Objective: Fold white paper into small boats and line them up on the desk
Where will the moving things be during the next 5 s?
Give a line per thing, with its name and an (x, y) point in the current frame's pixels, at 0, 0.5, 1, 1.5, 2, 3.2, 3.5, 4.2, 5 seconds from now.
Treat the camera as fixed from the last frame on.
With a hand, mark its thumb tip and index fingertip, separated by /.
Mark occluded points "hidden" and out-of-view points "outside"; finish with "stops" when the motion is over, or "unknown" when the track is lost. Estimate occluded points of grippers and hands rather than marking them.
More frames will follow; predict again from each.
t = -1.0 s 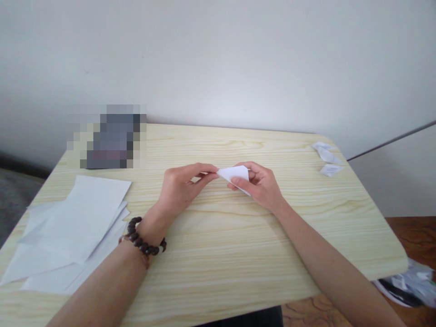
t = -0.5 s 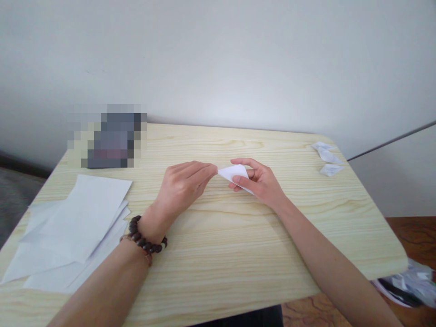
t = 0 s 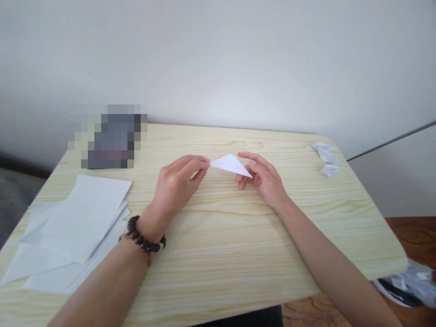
white paper being folded into a boat: (231, 164) (225, 162) (223, 167) (222, 171) (223, 172) (225, 181) (223, 179) (223, 177) (220, 182)
left hand: (206, 167)/(209, 170) (221, 174)/(215, 155) (223, 174)/(219, 160) (225, 177)/(220, 165) (223, 176)/(222, 166) (217, 177)/(221, 169) (217, 177)/(222, 167) (219, 177)/(227, 164) (223, 174)/(223, 169)
right hand: (247, 163)/(238, 156) (240, 170)/(235, 162) (235, 177)/(232, 162) (232, 181)/(229, 168) (234, 179)/(229, 171) (229, 180)/(229, 176) (232, 181)/(229, 176) (235, 179)/(225, 172) (233, 184)/(219, 177)

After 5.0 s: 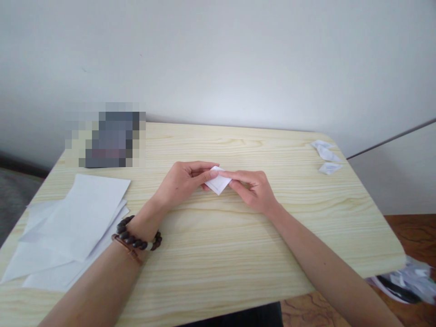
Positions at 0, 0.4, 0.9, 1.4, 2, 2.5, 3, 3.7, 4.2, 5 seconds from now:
left hand: (221, 173)/(221, 168) (222, 174)/(223, 170) (220, 173)/(222, 171) (221, 173)/(222, 175) (222, 174)/(219, 179) (223, 179)/(223, 180) (223, 176)/(222, 178) (220, 173)/(220, 169) (219, 183)/(216, 176) (215, 178)/(212, 177)
right hand: (231, 182)/(217, 175) (226, 179)/(224, 178) (224, 180)/(224, 185) (225, 180)/(225, 187) (222, 182)/(224, 191) (226, 179)/(225, 183) (224, 181)/(224, 189) (229, 174)/(225, 175) (231, 179)/(225, 175) (231, 184)/(224, 177)

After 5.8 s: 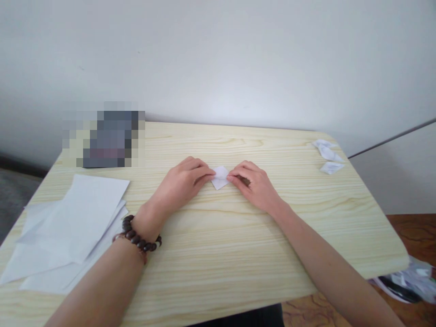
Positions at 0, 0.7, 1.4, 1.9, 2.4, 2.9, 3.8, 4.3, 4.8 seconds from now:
right hand: (229, 178)/(228, 181) (228, 174)/(232, 181) (227, 173)/(233, 181) (226, 175)/(233, 181) (227, 175)/(222, 176) (230, 178)/(221, 179) (230, 180)/(219, 176) stops

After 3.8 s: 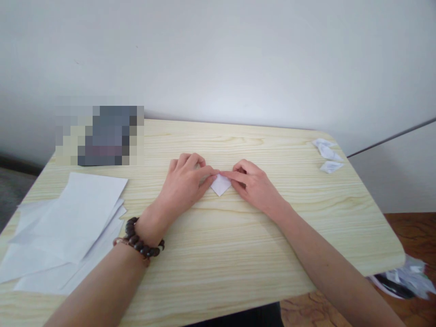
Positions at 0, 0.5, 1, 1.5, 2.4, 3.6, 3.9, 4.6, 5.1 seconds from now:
white paper being folded into a boat: (220, 183) (220, 183) (217, 182) (217, 178) (222, 169) (220, 174) (221, 179) (222, 185) (223, 184)
left hand: (214, 176)/(217, 173) (217, 179)/(215, 173) (214, 174)/(214, 170) (220, 175)/(218, 177) (218, 171)/(219, 170) (215, 176)/(215, 171) (216, 177)/(213, 177) (212, 182)/(220, 184) (215, 184)/(215, 185)
right hand: (230, 179)/(219, 175) (231, 178)/(222, 176) (225, 180)/(221, 173) (227, 178)/(228, 184) (233, 171)/(231, 172) (228, 178)/(225, 171) (228, 178)/(228, 178) (234, 182)/(224, 185) (238, 181)/(229, 185)

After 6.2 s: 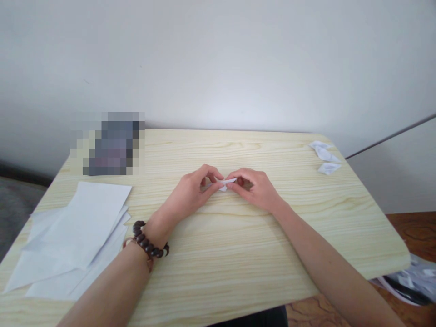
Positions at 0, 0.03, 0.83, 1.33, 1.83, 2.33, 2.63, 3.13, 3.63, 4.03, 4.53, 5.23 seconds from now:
left hand: (223, 185)/(221, 178) (223, 185)/(221, 177) (223, 183)/(222, 184) (223, 184)/(223, 187) (225, 187)/(222, 186) (222, 180)/(222, 179) (219, 178)/(220, 180) (222, 173)/(222, 179) (223, 177)/(221, 176) (222, 177)/(220, 175) (223, 180)/(221, 172) (216, 179)/(209, 191)

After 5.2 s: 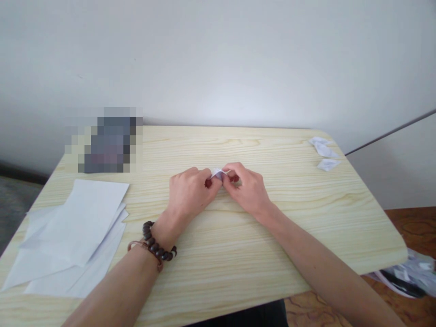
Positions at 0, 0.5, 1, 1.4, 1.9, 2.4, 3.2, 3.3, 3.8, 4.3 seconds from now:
left hand: (214, 176)/(207, 188) (213, 176)/(212, 176) (213, 176)/(218, 169) (215, 179)/(214, 175) (214, 180)/(217, 179) (214, 178)/(215, 180) (221, 172)/(220, 175) (221, 173)/(221, 173) (224, 177)/(221, 175) (224, 184)/(221, 186)

